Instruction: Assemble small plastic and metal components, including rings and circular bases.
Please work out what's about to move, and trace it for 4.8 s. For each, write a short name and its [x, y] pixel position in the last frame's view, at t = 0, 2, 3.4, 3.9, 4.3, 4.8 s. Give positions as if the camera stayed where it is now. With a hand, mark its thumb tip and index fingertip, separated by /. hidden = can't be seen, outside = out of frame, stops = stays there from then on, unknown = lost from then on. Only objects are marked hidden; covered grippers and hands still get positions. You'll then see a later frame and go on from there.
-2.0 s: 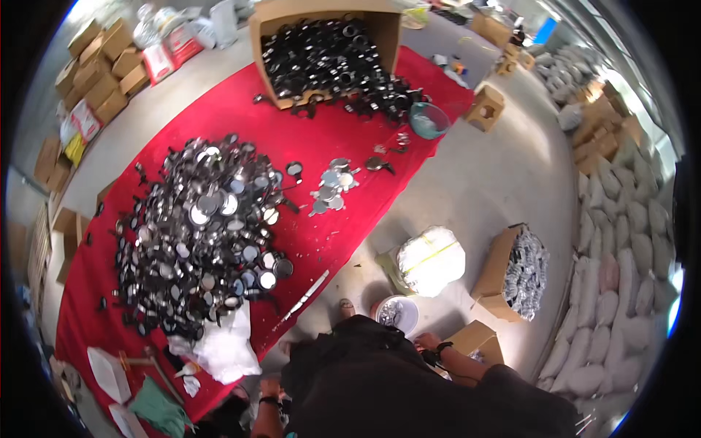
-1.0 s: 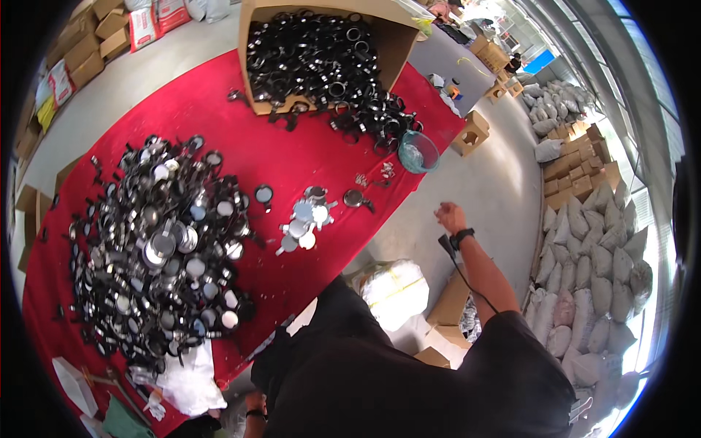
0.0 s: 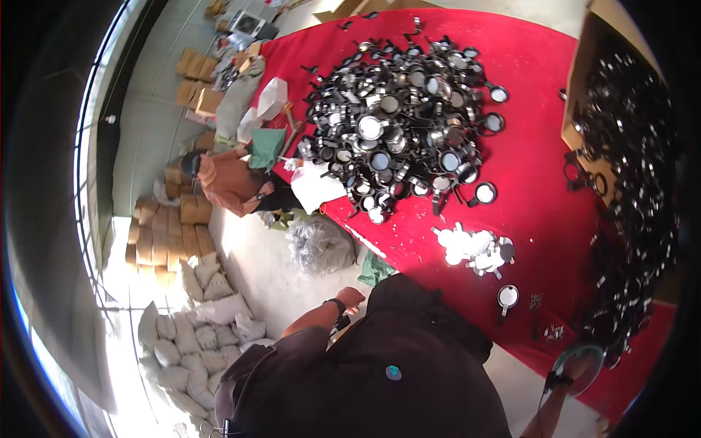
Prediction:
handful of small metal pins: hidden hidden [465, 270] [405, 234] [352, 206] [270, 156]
left hand: [364, 297]/[362, 303] [366, 296]/[369, 288] [350, 275]/[352, 277] [355, 293]/[358, 293] [342, 285]/[342, 292] [314, 256]/[317, 258]
right hand: [577, 352]/[590, 348] [585, 370]/[583, 370] [472, 248]/[468, 254] [403, 218]/[402, 225] [350, 193]/[349, 200] [268, 147]/[268, 153]

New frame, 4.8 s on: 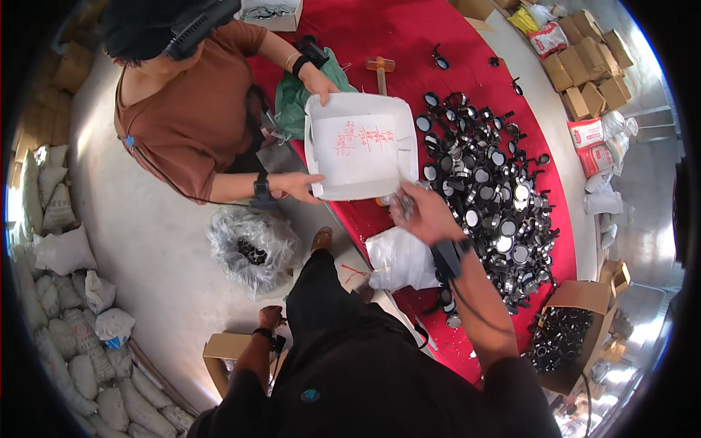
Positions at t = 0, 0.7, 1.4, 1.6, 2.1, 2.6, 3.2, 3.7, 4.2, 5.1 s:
handful of small metal pins: [402, 204] [376, 149] hidden hidden hidden hidden hidden hidden hidden hidden
left hand: [281, 306]/[285, 309] [269, 304]/[272, 307] [277, 257]/[276, 260] [299, 249]/[295, 252] [341, 301]/[342, 298] [412, 313]/[411, 307] [450, 350]/[455, 334] [448, 350]/[453, 332] [452, 348]/[457, 333] [435, 316]/[433, 308]
right hand: [405, 181]/[402, 195] [381, 144]/[381, 141] [403, 286]/[398, 288] [378, 358]/[377, 360] [367, 396]/[366, 399] [372, 405]/[368, 405] [456, 390]/[464, 389] [467, 377]/[476, 374] [478, 373]/[482, 371] [477, 373]/[479, 370]

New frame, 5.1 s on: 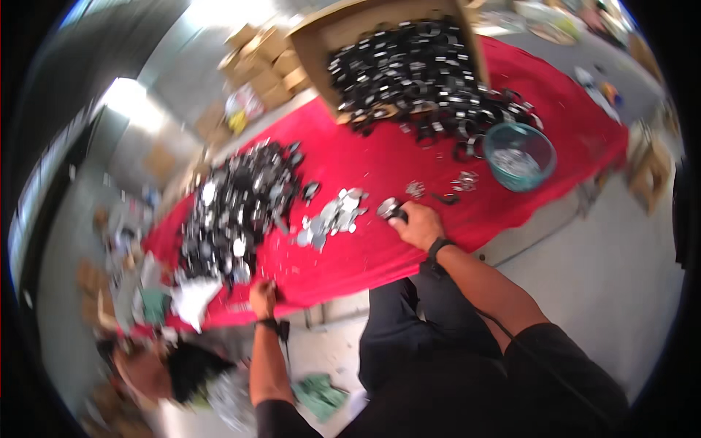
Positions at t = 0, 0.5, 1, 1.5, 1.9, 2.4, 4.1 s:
black plastic ring with handle and metal lid: [391, 209] [395, 204] [415, 197] [389, 209] [399, 197] [398, 199] [398, 207]
left hand: [276, 279]/[273, 280] [284, 235]/[285, 238] [301, 284]/[289, 281] [322, 255]/[312, 247] [325, 254]/[317, 247] [365, 224]/[357, 209] [402, 227]/[392, 205]
right hand: [397, 220]/[406, 212] [392, 215]/[401, 206] [420, 207]/[426, 205] [414, 226]/[416, 213] [418, 220]/[422, 209] [442, 222]/[443, 214] [444, 167]/[443, 165]

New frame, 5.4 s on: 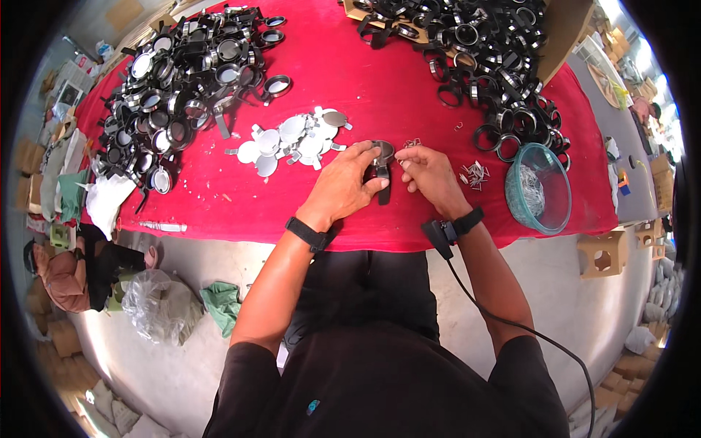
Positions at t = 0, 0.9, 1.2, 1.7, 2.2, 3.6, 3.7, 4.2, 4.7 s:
black plastic ring with handle and metal lid: [381, 154] [381, 156] [382, 156] [380, 155] [388, 154] [375, 148] [373, 150] [367, 147] [390, 153]
small wire spring: [398, 160] [383, 164] hidden hidden hidden [375, 156] [374, 159] hidden hidden
left hand: [382, 182]/[377, 149] [377, 173]/[376, 148] [378, 172]/[377, 148] [380, 168]/[379, 150] [385, 168]/[386, 155] [369, 160]/[370, 143] [367, 164]/[368, 146] [358, 162]/[362, 156] [382, 164]/[383, 154]
right hand: [405, 162]/[399, 158] [396, 168]/[392, 160] [392, 172]/[387, 164] [393, 169]/[387, 165] [402, 166]/[394, 159] [386, 161]/[385, 155] [383, 164]/[383, 158] [380, 165]/[379, 159] [407, 174]/[405, 165]

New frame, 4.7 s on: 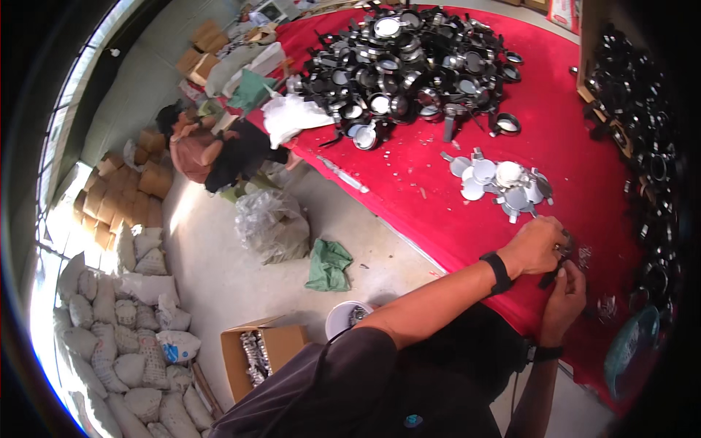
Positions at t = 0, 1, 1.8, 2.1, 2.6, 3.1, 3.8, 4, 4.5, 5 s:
black plastic ring with handle and metal lid: [563, 245] [555, 233] stops
left hand: [554, 252]/[559, 244] [544, 237]/[552, 224] [546, 239]/[555, 226] [546, 237]/[555, 225] [545, 241]/[554, 228] stops
right hand: [563, 271]/[566, 263] [598, 307]/[601, 311] [601, 304]/[602, 308] [568, 269]/[563, 258] [562, 253]/[563, 239] [564, 245]/[568, 235] [561, 244]/[565, 240] [560, 247]/[564, 243] [557, 245]/[561, 243] [554, 247]/[555, 246]

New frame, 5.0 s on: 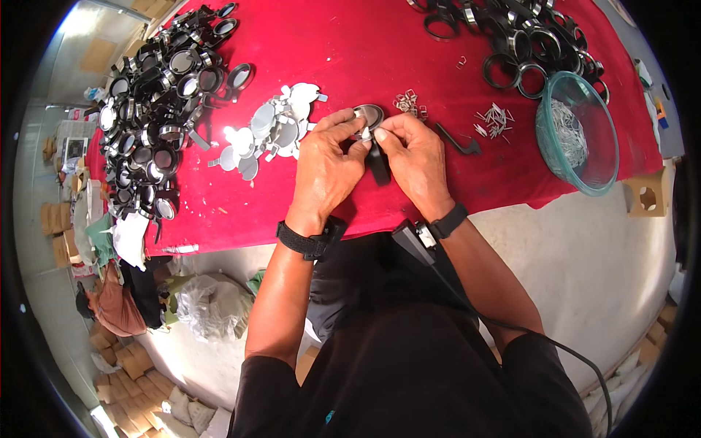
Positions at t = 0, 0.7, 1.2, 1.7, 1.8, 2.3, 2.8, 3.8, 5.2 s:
black plastic ring with handle and metal lid: [369, 119] [370, 118] [371, 118] [371, 119] [372, 119] [370, 119] [372, 118] [367, 119] [361, 154]
left hand: [360, 143]/[360, 118] [364, 141]/[362, 118] [364, 146]/[365, 119] [364, 143]/[364, 117] [363, 144]/[364, 118] [363, 145]/[364, 120] [365, 142]/[365, 117] [369, 135]/[346, 103] [350, 171]/[344, 145]
right hand: [379, 133]/[382, 130] [386, 133]/[385, 131] [387, 131]/[386, 131] [386, 130]/[386, 130] [385, 130]/[385, 131] [385, 138]/[384, 133] [382, 136]/[382, 132] [378, 111]/[389, 110] [370, 135]/[366, 135]

